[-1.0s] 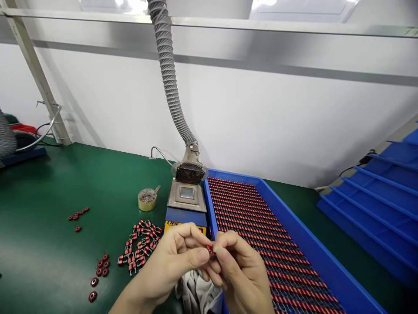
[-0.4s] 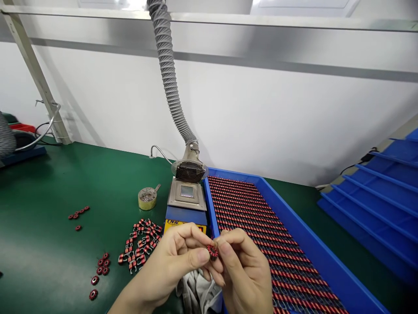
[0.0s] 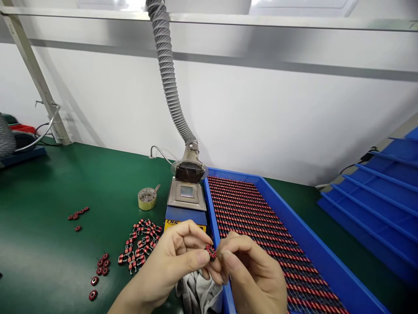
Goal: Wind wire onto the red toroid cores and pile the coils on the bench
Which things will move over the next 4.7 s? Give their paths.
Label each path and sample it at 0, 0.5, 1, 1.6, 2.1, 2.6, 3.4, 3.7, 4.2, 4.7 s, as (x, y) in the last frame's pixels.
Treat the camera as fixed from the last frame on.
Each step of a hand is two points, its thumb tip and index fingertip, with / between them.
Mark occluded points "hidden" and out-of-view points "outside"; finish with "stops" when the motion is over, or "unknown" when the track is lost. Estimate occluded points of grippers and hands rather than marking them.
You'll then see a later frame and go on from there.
left hand: (215, 252)/(210, 248) (216, 255)/(211, 250) (214, 256)/(213, 244) (224, 264)/(209, 250) (213, 249)/(210, 241) (209, 239)/(210, 240) (213, 245)/(208, 244) stops
right hand: (226, 250)/(221, 260) (226, 245)/(222, 255) (218, 244)/(216, 262) (211, 248)/(206, 259) (213, 238)/(211, 259) (214, 238)/(210, 250) (209, 241)/(208, 251) (211, 242)/(208, 254) (213, 239)/(209, 254) (210, 238)/(208, 254)

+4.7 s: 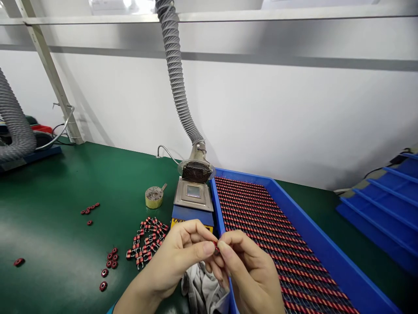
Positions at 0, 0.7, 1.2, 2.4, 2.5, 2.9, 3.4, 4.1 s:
red wire-wound toroid core: (215, 247) (211, 243) hidden (198, 252) (197, 252) (196, 252) (196, 256) (193, 253)
left hand: (220, 243)/(215, 245) (215, 245)/(217, 239) (227, 268)/(215, 260) (203, 245)/(213, 261) (202, 245)/(212, 261) (201, 241)/(210, 258) (200, 243)/(208, 259) (193, 236)/(204, 255)
right hand: (219, 237)/(216, 254) (212, 244)/(212, 268) (215, 252)/(207, 261) (222, 253)/(222, 248) (222, 252)/(222, 246) (220, 252)/(218, 243) (219, 251)/(213, 248) (219, 249)/(213, 247)

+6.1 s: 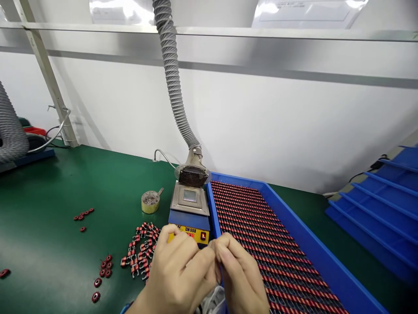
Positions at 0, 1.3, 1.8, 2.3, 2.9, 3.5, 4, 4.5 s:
red wire-wound toroid core: hidden (197, 260) (197, 261) (197, 242) (199, 241) (194, 252) (192, 249) (207, 241)
left hand: (201, 246)/(213, 262) (199, 245)/(208, 262) (202, 255)/(210, 272) (199, 229)/(202, 236) (184, 229)/(185, 230) (182, 221)/(181, 228) (176, 218)/(178, 229) (203, 248)/(210, 244)
right hand: (220, 241)/(216, 271) (223, 247)/(216, 268) (243, 245)/(235, 260) (200, 242)/(202, 238) (202, 240)/(201, 233) (198, 250)/(199, 245) (195, 249)/(198, 245) (213, 237)/(208, 228)

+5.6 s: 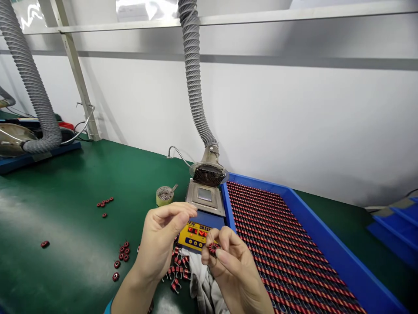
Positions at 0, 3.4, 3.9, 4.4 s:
left hand: (191, 212)/(193, 218) (114, 217)/(114, 208) (121, 215)/(120, 210) (170, 168)/(171, 169)

